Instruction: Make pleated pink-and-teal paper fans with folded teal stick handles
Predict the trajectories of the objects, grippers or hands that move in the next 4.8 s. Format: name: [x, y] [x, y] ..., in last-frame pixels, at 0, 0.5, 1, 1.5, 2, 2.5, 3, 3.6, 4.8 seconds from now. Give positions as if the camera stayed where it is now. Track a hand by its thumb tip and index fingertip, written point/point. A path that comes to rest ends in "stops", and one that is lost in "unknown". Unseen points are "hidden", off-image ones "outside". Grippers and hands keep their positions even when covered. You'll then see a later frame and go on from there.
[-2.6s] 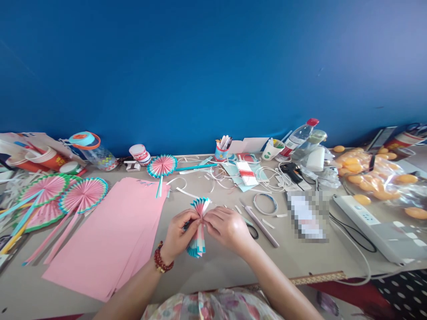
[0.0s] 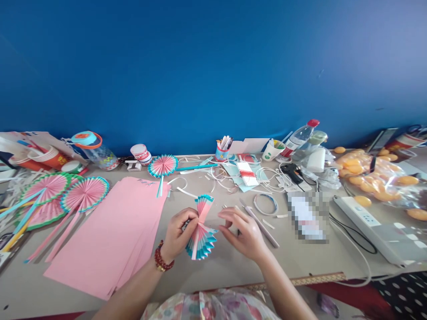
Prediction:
pleated pink-and-teal paper fan: [202, 228] [202, 228] [204, 234] [206, 238] [207, 240] [208, 241] [207, 238] stops
left hand: [197, 218]/[198, 227] [197, 221]/[200, 227] [199, 232]/[200, 232] [200, 236]/[204, 235] [199, 238]/[206, 236] [200, 238]/[208, 236] [200, 234]/[206, 235] [201, 233]/[206, 235] [204, 235]/[209, 235]
right hand: [224, 225]/[218, 216] [217, 237]/[209, 236] [219, 235]/[212, 233] [220, 232]/[215, 231] [220, 229]/[222, 230] [221, 228]/[223, 229] stops

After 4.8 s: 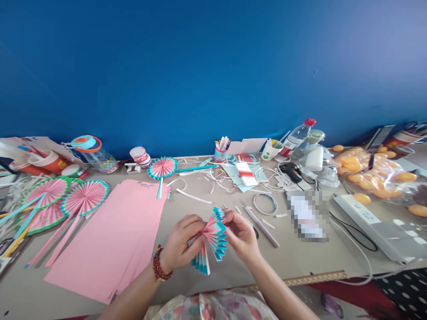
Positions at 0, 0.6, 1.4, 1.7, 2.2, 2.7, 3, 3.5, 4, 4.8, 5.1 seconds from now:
pleated pink-and-teal paper fan: [209, 237] [209, 238] [209, 245] [206, 248] [204, 250] [204, 246] [202, 238] [206, 228] [205, 208] [196, 210] [196, 211]
left hand: [203, 235]/[209, 235] [202, 228]/[211, 226] [206, 231]/[211, 236] [208, 230]/[208, 238] [208, 229]/[206, 241] [206, 224]/[204, 236] [201, 218]/[201, 226] [200, 221]/[206, 216] [180, 205]/[187, 198] [187, 215]/[190, 205] [195, 217]/[200, 210]
right hand: [221, 227]/[222, 227] [217, 228]/[219, 231] [213, 229]/[217, 231] [214, 229]/[213, 225] [215, 227]/[215, 228] [214, 221]/[209, 214] [213, 232]/[207, 214] [215, 223]/[210, 218] [227, 217]/[225, 209] [216, 222]/[214, 216] [216, 223]/[215, 210]

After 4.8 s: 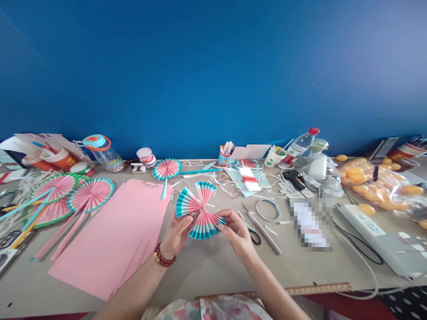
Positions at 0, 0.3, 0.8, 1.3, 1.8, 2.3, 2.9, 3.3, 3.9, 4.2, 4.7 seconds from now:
left hand: [192, 216]/[195, 206] [199, 218]/[204, 212] [198, 217]/[203, 212] [198, 215]/[202, 211] [192, 209]/[195, 206] [191, 211]/[195, 210] [201, 219]/[202, 210] [201, 219]/[203, 208] [204, 221]/[206, 213] stops
right hand: [220, 225]/[218, 218] [220, 225]/[219, 213] [226, 219]/[223, 212] [226, 220]/[224, 214] [222, 230]/[224, 224] [217, 230]/[212, 220] [214, 230]/[211, 222] [214, 230]/[211, 222] [223, 222]/[224, 217] [214, 234]/[211, 229] [212, 234]/[207, 225]

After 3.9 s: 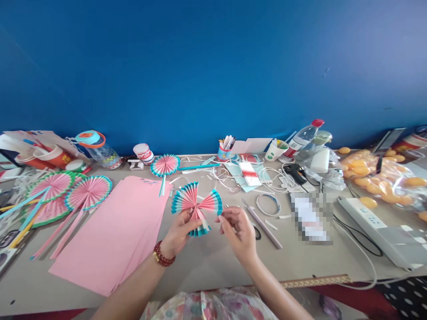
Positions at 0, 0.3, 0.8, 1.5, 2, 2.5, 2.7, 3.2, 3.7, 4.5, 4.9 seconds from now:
pleated pink-and-teal paper fan: [196, 208] [197, 209] [195, 206] [194, 205] [194, 205] [194, 206] [194, 206] [188, 204] [193, 205] [193, 205] [200, 210]
white tape backing strip: hidden hidden hidden hidden hidden hidden hidden [200, 213] [204, 218] [205, 217] [211, 212]
left hand: [203, 219]/[205, 210] [202, 219]/[204, 209] [204, 222]/[204, 207] [205, 224]/[204, 207] [206, 224]/[204, 205] [206, 224]/[205, 206] [207, 224]/[205, 206] [202, 216]/[201, 204] [205, 221]/[204, 205] [206, 221]/[205, 206] [210, 230]/[213, 212]
right hand: [222, 219]/[223, 214] [214, 231]/[210, 227] [211, 231]/[206, 222] [214, 227]/[209, 227] [214, 226]/[210, 228] [216, 224]/[213, 228] [216, 226]/[212, 227] [212, 230]/[204, 222] [214, 225]/[210, 225] [214, 223]/[212, 225] [223, 218]/[222, 219]

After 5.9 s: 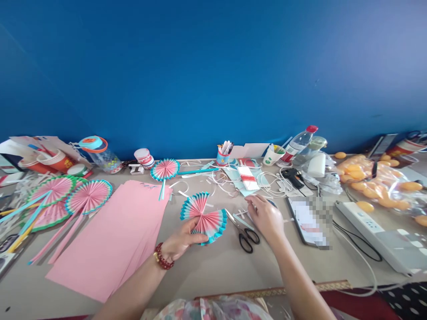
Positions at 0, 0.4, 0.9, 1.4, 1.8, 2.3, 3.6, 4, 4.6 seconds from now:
pleated pink-and-teal paper fan: [203, 218] [202, 217] [200, 218] [199, 218] [198, 217] [197, 215] [195, 215] stops
left hand: [210, 238]/[214, 220] [211, 236]/[214, 217] [207, 227]/[211, 222] [199, 215]/[207, 218] stops
right hand: [250, 202]/[244, 198] [213, 234]/[225, 196] [218, 225]/[212, 220] [216, 229]/[209, 225] [214, 231]/[207, 226] [210, 235]/[204, 224] [210, 232]/[203, 225] [208, 237]/[202, 226] [206, 240]/[200, 224]

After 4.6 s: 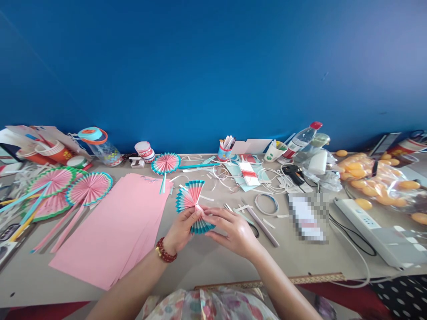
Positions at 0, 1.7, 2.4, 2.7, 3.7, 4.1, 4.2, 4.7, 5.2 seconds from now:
pleated pink-and-teal paper fan: [195, 207] [197, 211] [193, 208] [192, 208] [209, 221] [204, 215] [203, 214] [207, 225] [207, 224]
right hand: [208, 233]/[202, 217] [208, 213]/[207, 215] [213, 216]/[212, 220] [210, 226]/[211, 219] [223, 217]/[222, 201] [217, 227]/[217, 219] [219, 232]/[213, 224] [207, 226]/[207, 223] [210, 222]/[205, 217]

